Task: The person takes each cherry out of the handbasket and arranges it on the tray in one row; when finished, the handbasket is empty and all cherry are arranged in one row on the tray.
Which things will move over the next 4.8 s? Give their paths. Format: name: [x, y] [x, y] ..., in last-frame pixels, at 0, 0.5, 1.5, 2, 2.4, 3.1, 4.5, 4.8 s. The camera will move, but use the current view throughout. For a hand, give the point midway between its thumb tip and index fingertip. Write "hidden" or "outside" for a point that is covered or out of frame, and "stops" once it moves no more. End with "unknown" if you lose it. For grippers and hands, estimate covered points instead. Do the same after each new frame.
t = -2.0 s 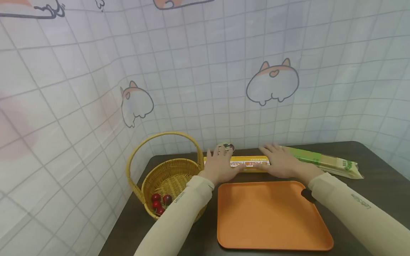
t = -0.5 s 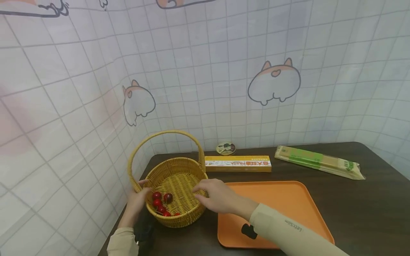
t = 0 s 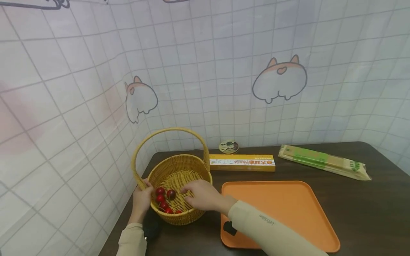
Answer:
red cherry: [169, 210] [169, 210] [173, 209] [179, 193] [202, 185] [230, 181] [229, 196] [228, 195]
right hand: [183, 193] [171, 204] [174, 207] [177, 192] [199, 184] [226, 181] [225, 195] [225, 192]

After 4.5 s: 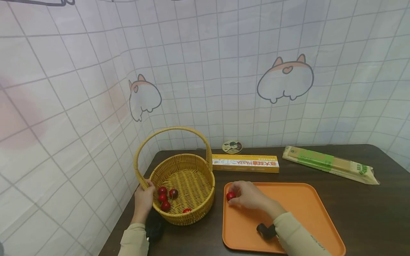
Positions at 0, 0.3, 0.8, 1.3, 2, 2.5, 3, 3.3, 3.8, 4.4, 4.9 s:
bright red cherry: [187, 211] [187, 211] [187, 211] [187, 211] hidden hidden [182, 212] [182, 213] [183, 204] [198, 191] [220, 184]
right hand: [227, 195] [227, 193] [217, 181] [188, 190] [180, 207] [182, 208] [183, 208] [184, 210] [181, 202] [194, 190] [215, 183]

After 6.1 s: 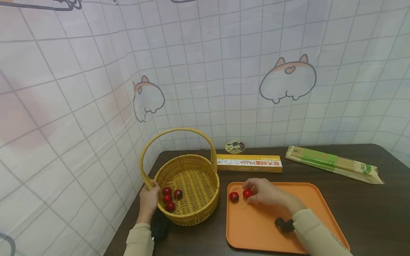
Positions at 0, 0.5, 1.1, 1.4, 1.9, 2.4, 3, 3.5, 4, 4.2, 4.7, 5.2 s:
dark red cherry: [170, 206] [170, 206] [170, 206] [170, 206] [170, 206] [170, 206] [170, 206] [170, 206] [175, 209] [175, 204] [202, 188] [236, 186]
right hand: [243, 192] [241, 193] [241, 194] [243, 194] [238, 184] [204, 190] [183, 197] [171, 203] [174, 208] [172, 203] [196, 190] [231, 186]

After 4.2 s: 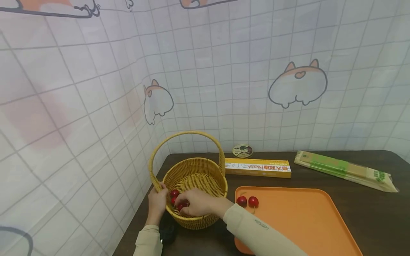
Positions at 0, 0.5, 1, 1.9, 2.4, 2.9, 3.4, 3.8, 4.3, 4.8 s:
dark red cherry: [183, 206] [210, 191] [245, 190] [268, 192] [270, 199] [267, 203] stops
right hand: [180, 205] [205, 193] [239, 189] [264, 191] [266, 197] [263, 199] [261, 199] [260, 199] [262, 191] [227, 188]

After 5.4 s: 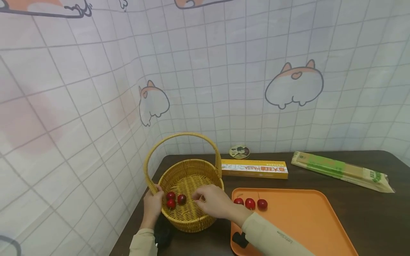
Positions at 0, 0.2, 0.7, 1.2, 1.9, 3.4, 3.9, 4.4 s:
dark red cherry: [182, 199] [182, 199] [182, 199] [182, 200] [180, 205] [218, 195] [253, 191] [271, 196]
right hand: [194, 197] [189, 196] [183, 193] [181, 199] [181, 202] [215, 194] [248, 191] [267, 194]

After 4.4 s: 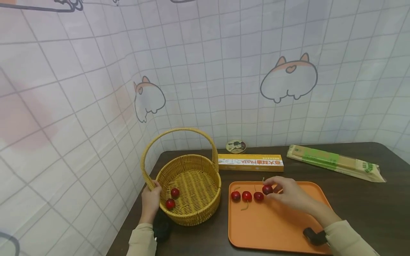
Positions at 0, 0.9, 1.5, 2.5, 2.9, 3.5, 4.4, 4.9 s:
dark red cherry: [267, 189] [271, 196] stops
right hand: [263, 188] [265, 195] [264, 195] [264, 195] [265, 190] [243, 185] [181, 186] [176, 194]

